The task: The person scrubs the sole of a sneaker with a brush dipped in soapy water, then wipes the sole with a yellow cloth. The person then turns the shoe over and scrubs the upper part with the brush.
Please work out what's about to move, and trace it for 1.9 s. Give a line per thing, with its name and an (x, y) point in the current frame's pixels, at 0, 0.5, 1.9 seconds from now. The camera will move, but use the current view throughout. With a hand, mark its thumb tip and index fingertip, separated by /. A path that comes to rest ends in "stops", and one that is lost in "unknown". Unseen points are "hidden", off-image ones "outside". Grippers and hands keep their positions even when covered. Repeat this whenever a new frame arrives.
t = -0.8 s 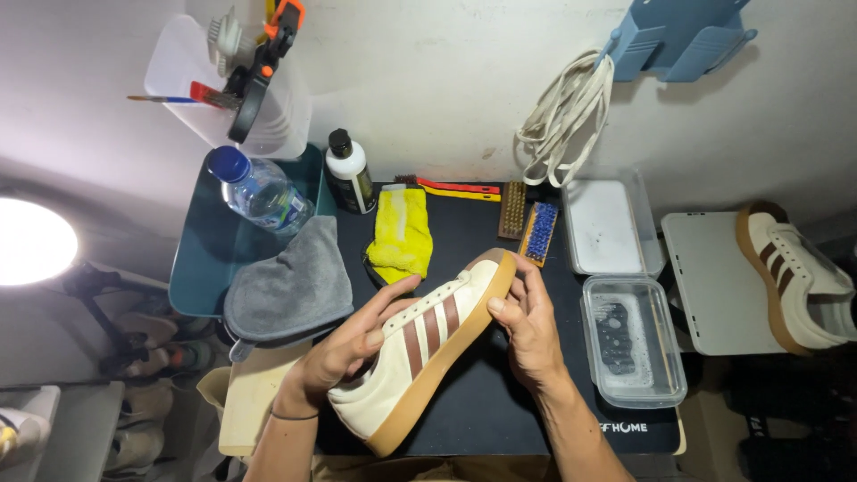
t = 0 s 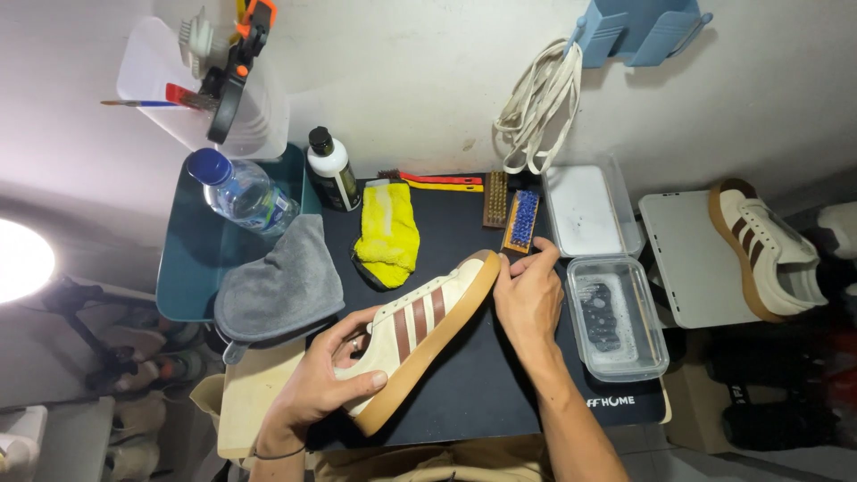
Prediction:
cream sneaker with brown stripes: (418, 337) (414, 337) (445, 342)
wooden brush with blue bristles: (521, 221) (517, 229) (606, 300)
left hand: (388, 375)/(389, 315) (382, 379)/(388, 316) (409, 368)/(418, 311)
right hand: (505, 259)/(535, 243) (497, 246)/(533, 255) (594, 306)/(614, 285)

